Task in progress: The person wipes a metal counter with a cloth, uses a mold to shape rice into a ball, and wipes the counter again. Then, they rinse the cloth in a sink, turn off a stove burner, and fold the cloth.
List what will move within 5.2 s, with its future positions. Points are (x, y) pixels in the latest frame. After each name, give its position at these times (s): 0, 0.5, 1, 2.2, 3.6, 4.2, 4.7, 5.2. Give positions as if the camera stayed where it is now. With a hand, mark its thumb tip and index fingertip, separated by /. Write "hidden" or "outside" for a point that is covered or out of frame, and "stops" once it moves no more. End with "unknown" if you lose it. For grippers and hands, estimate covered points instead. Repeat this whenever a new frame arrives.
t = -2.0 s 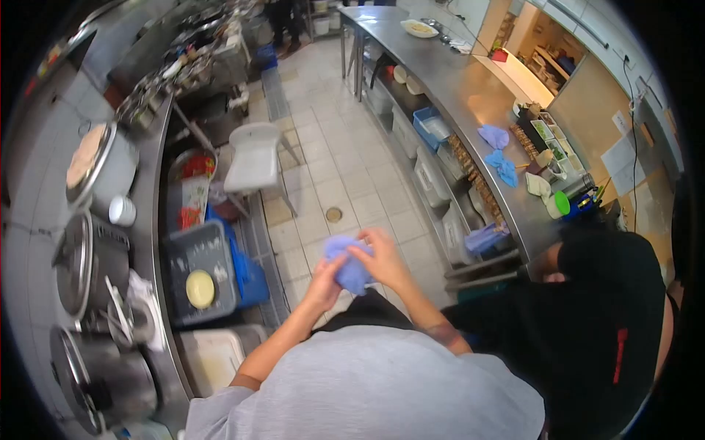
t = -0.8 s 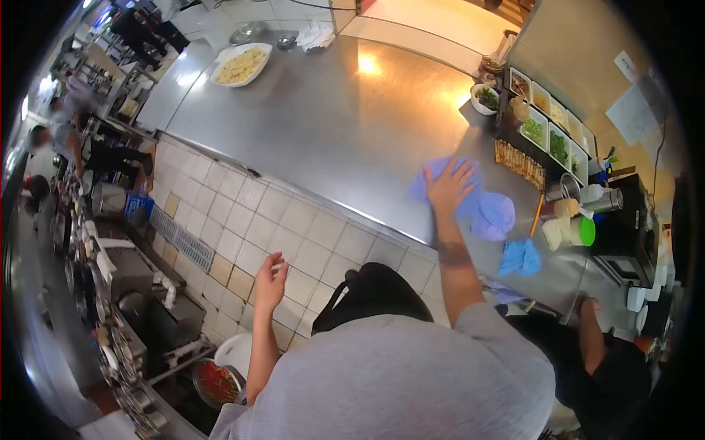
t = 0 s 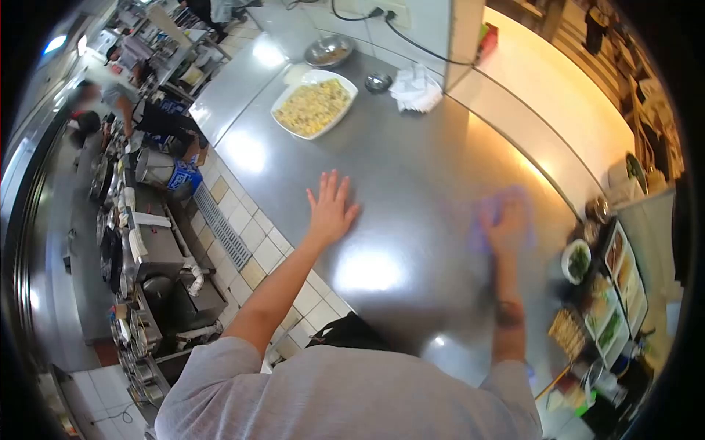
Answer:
purple wiping cloth: (503, 221) (455, 126) (449, 278) (322, 235) (439, 412) (393, 339) (522, 369) outside
round metal rice mold: (297, 76) (297, 76) (297, 76) (298, 74) (280, 285) (370, 307) (449, 378) outside
white rice ball: (297, 75) (297, 75) (297, 75) (298, 73) (280, 285) (370, 306) (449, 379) outside
left hand: (353, 207)/(344, 181) (356, 202)/(347, 175) (290, 144)/(281, 123) (299, 90)/(299, 62) (284, 300)/(284, 258) (363, 317)/(379, 282) (426, 379)/(468, 367) outside
right hand: (485, 213)/(509, 192) (437, 122)/(450, 106) (434, 283)/(448, 259) (326, 233)/(350, 224) (440, 404)/(454, 400) (372, 319)/(377, 305) (509, 350)/(522, 339) outside

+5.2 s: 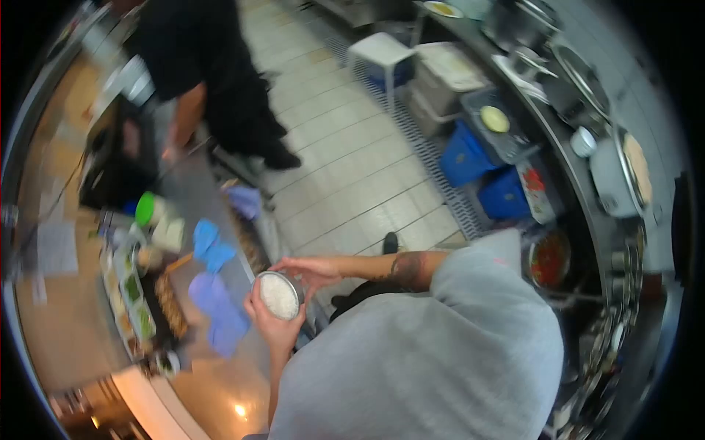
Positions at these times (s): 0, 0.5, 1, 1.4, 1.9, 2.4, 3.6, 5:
round metal rice mold: (279, 296) (451, 137) (517, 116) (515, 128) (514, 128) (517, 131) (499, 124) (478, 121)
white rice ball: (279, 296) (502, 97) hidden hidden hidden hidden (543, 95) (543, 95)
flat metal mold disc: hidden hidden (517, 116) (515, 128) (515, 128) (517, 132) hidden (494, 153)
left hand: (302, 307)/(258, 281) (461, 161)/(452, 112) (456, 113)/(454, 92) (479, 92)/(482, 80) (501, 122)/(495, 118) (512, 129)/(503, 129) (497, 123)/(491, 121) (479, 120)/(471, 121)
right hand: (283, 260)/(272, 274) (465, 133)/(440, 130) (511, 123)/(526, 113) (509, 133)/(522, 125) (509, 135)/(518, 122) (520, 126)/(524, 126) (526, 126)/(525, 130) (493, 147)/(492, 150)

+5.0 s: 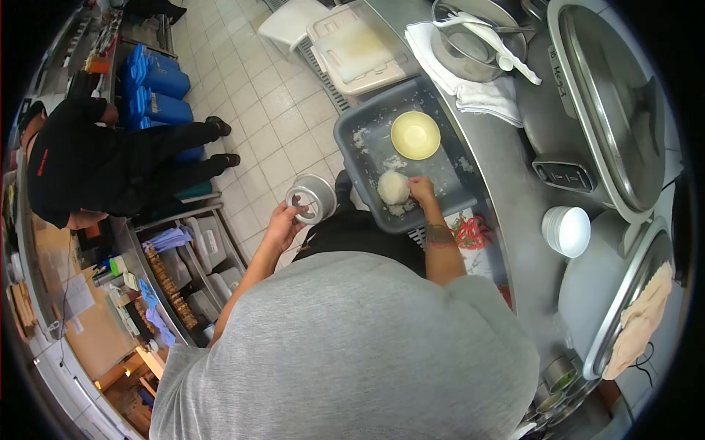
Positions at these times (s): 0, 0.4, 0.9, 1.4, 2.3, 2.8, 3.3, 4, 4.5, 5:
purple wiping cloth: (165, 335) (165, 335) (165, 335) (165, 335) (165, 335) (165, 335) (165, 335) (165, 335) (169, 341) (209, 396)
round metal rice mold: (311, 199) (332, 182) (405, 162) (421, 130) hidden hidden hidden hidden hidden hidden
flat metal mold disc: (408, 189) (416, 163) (429, 159) (422, 134) hidden hidden hidden hidden hidden hidden
left hand: (299, 208)/(301, 198) (319, 190)/(319, 182) (391, 158)/(412, 166) (398, 144)/(433, 163) (295, 301)/(302, 294) (287, 337)/(290, 338) (290, 343)/(290, 342) (275, 366)/(277, 365) (225, 413)/(224, 416) (224, 407)/(224, 410)
right hand: (407, 180)/(407, 184) (427, 169)/(431, 166) (431, 160)/(437, 147) (450, 122)/(452, 126) (307, 226)/(295, 197) (253, 268)/(251, 256) (156, 326)/(152, 323) (158, 320)/(155, 321) (177, 349)/(172, 349) (207, 400)/(208, 402)

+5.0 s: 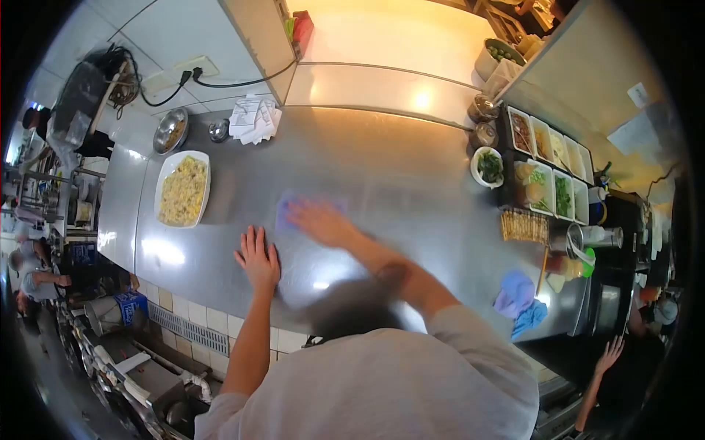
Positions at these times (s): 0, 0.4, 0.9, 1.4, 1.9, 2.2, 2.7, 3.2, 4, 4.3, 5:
purple wiping cloth: (308, 212) (451, 96) (369, 77) (295, 177) (265, 190) (179, 230) (152, 276) (370, 329) (464, 259) (316, 192) (317, 89)
left hand: (272, 244)/(260, 228) (274, 245)/(262, 227) (271, 247)/(260, 228) (267, 249)/(252, 234) (205, 331)/(194, 322) (196, 362)/(191, 357) (235, 376)/(234, 372) (182, 311)/(180, 305) (277, 250)/(268, 226) stops
right hand: (307, 223)/(299, 211) (438, 84)/(447, 81) (359, 73)/(356, 65) (285, 186)/(277, 172) (251, 198)/(248, 181) (169, 237)/(165, 222) (150, 282)/(148, 282) (356, 346)/(349, 333) (448, 251)/(467, 250) (308, 203)/(308, 193) (312, 82)/(316, 74)

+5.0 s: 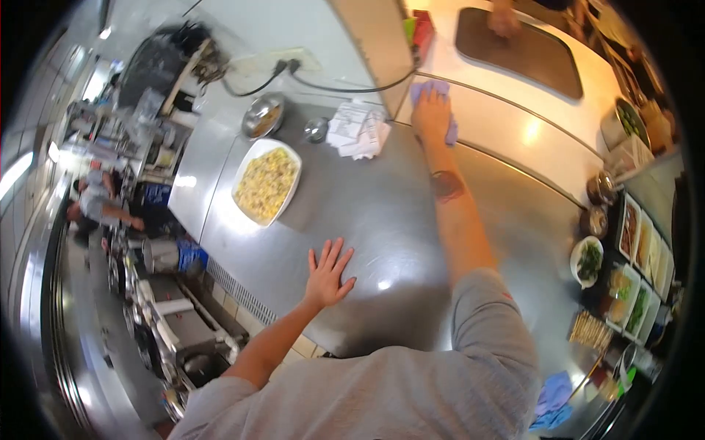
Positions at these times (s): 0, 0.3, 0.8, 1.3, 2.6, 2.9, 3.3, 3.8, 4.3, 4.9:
purple wiping cloth: (434, 110) (418, 142) (339, 185) (225, 180) (237, 253) (275, 385) outside outside outside outside
blue cloth: (553, 417) (553, 417) (553, 417) (553, 417) (553, 417) (553, 417) (553, 417) (553, 417) (553, 417) outside
white plate of fried rice: (267, 183) (267, 183) (268, 183) (212, 280) (243, 209) (232, 215) (232, 225) stops
left hand: (354, 280)/(351, 251) (337, 271)/(324, 246) (255, 213)/(263, 204) (203, 310)/(210, 298) (224, 238)/(233, 223) (216, 240)/(228, 223) (251, 270)/(258, 262) (354, 328)/(346, 306) outside outside
right hand: (430, 101)/(435, 92) (434, 138)/(436, 123) (392, 169)/(397, 152) (268, 173)/(274, 157) (273, 259)/(266, 247) (325, 357)/(315, 342) outside (413, 439)/(412, 436) outside outside

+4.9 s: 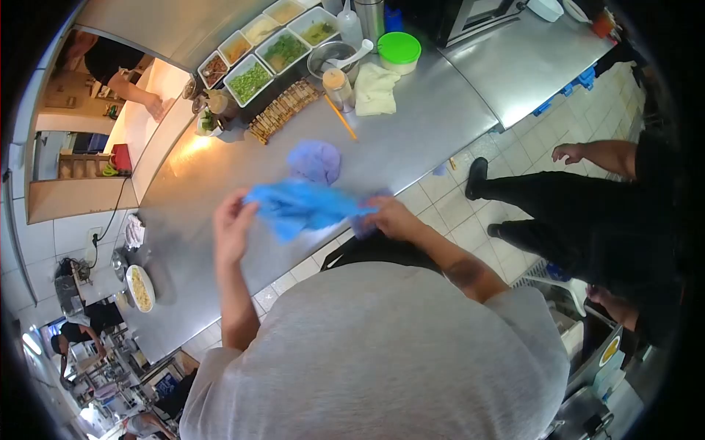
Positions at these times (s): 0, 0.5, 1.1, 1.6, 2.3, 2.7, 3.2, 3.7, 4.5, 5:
purple wiping cloth: (370, 216) (382, 168) (491, 62) (533, 42) (577, 88) (544, 142) (471, 117) (552, 101) hidden hidden
blue cloth: (300, 208) (231, 222) (292, 195) (460, 119) (461, 116) (428, 123) (385, 160) (539, 107) (607, 81) (640, 109)
left hand: (257, 202)/(257, 192) (208, 234)/(207, 230) (294, 181)/(292, 178) (466, 101)/(462, 95) (485, 88)/(481, 86) (449, 106)/(446, 102) (410, 129)/(408, 129) (576, 91)/(573, 87) (628, 75)/(627, 75) unknown
right hand: (385, 210)/(372, 205) (392, 188)/(379, 172) (467, 77)/(468, 61) (489, 67)/(487, 56) (535, 93)/(551, 92) (481, 143)/(475, 133) (422, 147)/(415, 128) (591, 130)/(584, 129) (628, 79)/(625, 74) (652, 107)/(652, 106)

